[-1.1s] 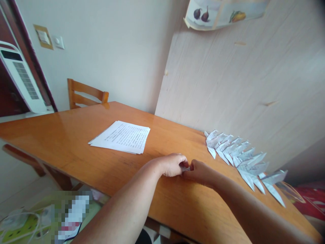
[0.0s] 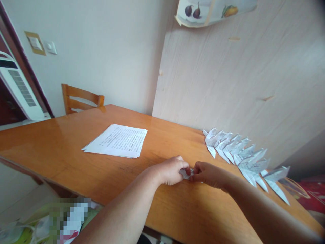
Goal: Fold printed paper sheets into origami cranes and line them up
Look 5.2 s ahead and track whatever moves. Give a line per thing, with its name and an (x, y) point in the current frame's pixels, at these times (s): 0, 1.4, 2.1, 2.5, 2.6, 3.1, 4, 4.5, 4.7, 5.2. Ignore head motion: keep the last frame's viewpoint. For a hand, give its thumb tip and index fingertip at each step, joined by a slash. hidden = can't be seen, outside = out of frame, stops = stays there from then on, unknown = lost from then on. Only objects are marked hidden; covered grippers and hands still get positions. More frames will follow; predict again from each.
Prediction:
partly folded printed paper crane: (187, 174) (194, 175) (189, 174) (192, 177) (192, 176) (200, 163) (209, 161) (206, 160) stops
left hand: (181, 178)/(190, 177) (179, 176)/(191, 176) (180, 174)/(189, 168) (180, 174)/(192, 168) (180, 174)/(193, 166) (196, 160)/(190, 154) (213, 158)/(207, 160) (209, 158)/(205, 160) stops
right hand: (194, 180)/(196, 177) (213, 177)/(214, 177) (198, 175)/(197, 176) (196, 174)/(195, 176) (196, 174)/(195, 177) (207, 159)/(203, 165) (215, 156)/(210, 165) (213, 157)/(209, 167) (215, 156)/(212, 168) (215, 157)/(210, 166)

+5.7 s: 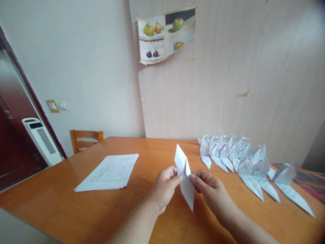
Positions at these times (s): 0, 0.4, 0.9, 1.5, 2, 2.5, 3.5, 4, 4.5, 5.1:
partly folded printed paper crane: (185, 177) (185, 177) (185, 177) (184, 180) (184, 187) (183, 187) (184, 181) (185, 182) (186, 183) (186, 180)
left hand: (187, 177)/(185, 175) (187, 176)/(185, 175) (186, 177)/(186, 174) (185, 180)/(185, 176) (183, 186)/(183, 174) (182, 181)/(182, 176) (179, 181)/(188, 173) (184, 179)/(187, 176) (183, 178)/(186, 172) (186, 180)/(182, 173)
right hand: (191, 174)/(191, 182) (190, 175)/(191, 182) (193, 173)/(193, 179) (193, 175)/(192, 179) (192, 187)/(191, 181) (191, 190)/(187, 184) (192, 181)/(188, 181) (193, 182)/(188, 181) (192, 180)/(191, 176) (191, 178)/(196, 184)

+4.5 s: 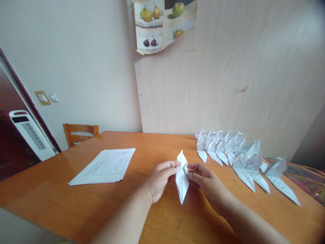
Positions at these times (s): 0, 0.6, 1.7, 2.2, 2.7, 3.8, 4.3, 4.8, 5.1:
partly folded printed paper crane: (182, 176) (182, 174) (182, 173) (183, 173) (183, 174) (183, 173) (184, 174) (184, 169) (185, 166)
left hand: (179, 171)/(182, 166) (182, 174)/(178, 166) (181, 173)/(177, 166) (181, 174)/(178, 168) (182, 174)/(177, 172) (186, 172)/(185, 175) (191, 176)/(187, 173) (185, 172)/(184, 169) (185, 174)/(183, 171)
right hand: (188, 173)/(187, 169) (187, 172)/(191, 178) (187, 169)/(191, 175) (186, 171)/(191, 176) (186, 173)/(192, 178) (185, 171)/(189, 179) (189, 170)/(191, 176) (189, 170)/(194, 173) (188, 172)/(187, 177)

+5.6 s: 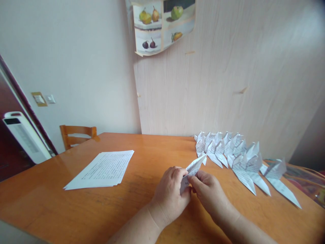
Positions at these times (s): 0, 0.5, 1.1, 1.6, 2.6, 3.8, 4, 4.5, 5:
partly folded printed paper crane: (190, 172) (183, 166) (178, 171) (178, 172) (180, 172) (181, 178) stops
left hand: (185, 189)/(189, 178) (180, 172)/(180, 173) (177, 172)/(176, 170) (176, 172)/(176, 170) (180, 175)/(179, 171) (183, 176)/(182, 172) (183, 174)/(182, 173) (184, 174)/(180, 173) (184, 175)/(184, 175)
right hand: (188, 176)/(189, 184) (189, 169)/(193, 182) (183, 176)/(177, 179) (184, 178)/(186, 180) (184, 175)/(182, 174) (186, 174)/(187, 182) (186, 174)/(188, 183) (183, 175)/(184, 179) (186, 175)/(187, 181)

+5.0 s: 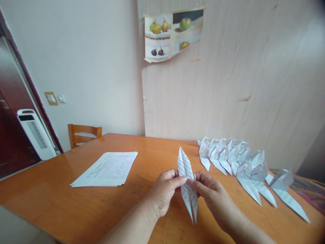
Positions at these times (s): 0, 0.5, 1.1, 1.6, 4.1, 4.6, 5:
partly folded printed paper crane: (187, 183) (187, 183) (188, 189) outside hidden hidden hidden
left hand: (188, 179)/(187, 179) (187, 178)/(186, 180) (188, 185)/(185, 186) outside unknown
right hand: (190, 179)/(190, 186) (188, 179)/(190, 191) (188, 187)/(193, 199) outside unknown

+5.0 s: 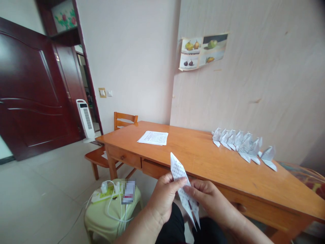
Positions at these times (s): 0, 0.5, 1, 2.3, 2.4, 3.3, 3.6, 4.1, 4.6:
partly folded printed paper crane: (183, 187) (183, 186) (179, 181) (185, 198) (186, 195) (197, 181) (196, 186) stops
left hand: (187, 179)/(186, 179) (185, 176)/(184, 178) (180, 172)/(179, 174) (188, 185)/(187, 185) (186, 182)/(187, 186) (195, 182)/(194, 186) (194, 183)/(193, 190) (196, 184)/(194, 192) (196, 185)/(192, 194)
right hand: (186, 186)/(185, 198) (184, 187)/(187, 198) (184, 189)/(191, 201) (192, 199)/(179, 191) (192, 196)/(182, 191) (196, 185)/(192, 185) (199, 181)/(196, 183) stops

